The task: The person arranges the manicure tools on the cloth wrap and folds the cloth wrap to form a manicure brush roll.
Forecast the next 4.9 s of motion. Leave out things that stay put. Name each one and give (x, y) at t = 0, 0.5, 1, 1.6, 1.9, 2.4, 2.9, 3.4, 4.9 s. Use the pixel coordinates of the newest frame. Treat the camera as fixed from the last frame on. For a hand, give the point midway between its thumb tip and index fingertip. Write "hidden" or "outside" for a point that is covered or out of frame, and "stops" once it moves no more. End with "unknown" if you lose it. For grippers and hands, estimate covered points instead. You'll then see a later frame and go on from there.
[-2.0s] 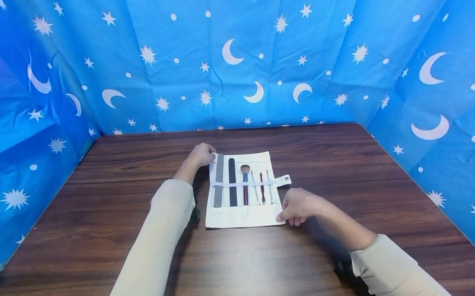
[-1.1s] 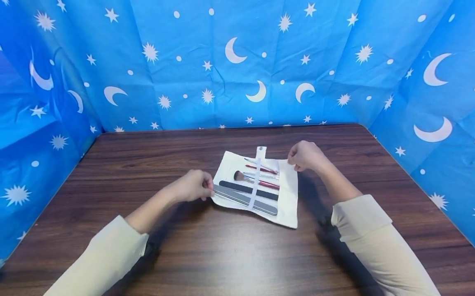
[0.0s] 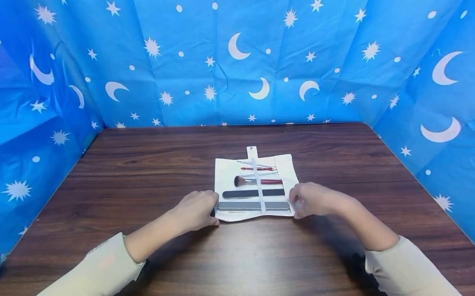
left hand: (220, 216) (219, 213) (215, 205) (216, 191) (216, 193) (214, 197) (220, 189) (231, 201) (225, 184)
right hand: (296, 208) (303, 210) (303, 198) (297, 183) (296, 185) (295, 187) (299, 200) (299, 201) (295, 182)

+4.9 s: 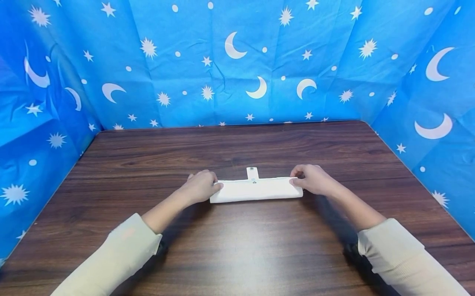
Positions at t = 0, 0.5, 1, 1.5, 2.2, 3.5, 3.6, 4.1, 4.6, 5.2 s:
left hand: (224, 184) (227, 185) (255, 185) (256, 180) (257, 178) (254, 172) (254, 172) (253, 175) (254, 180) (255, 178)
right hand: (294, 180) (293, 183) (292, 180) (263, 166) (263, 166) (262, 169) (262, 169) (258, 177) stops

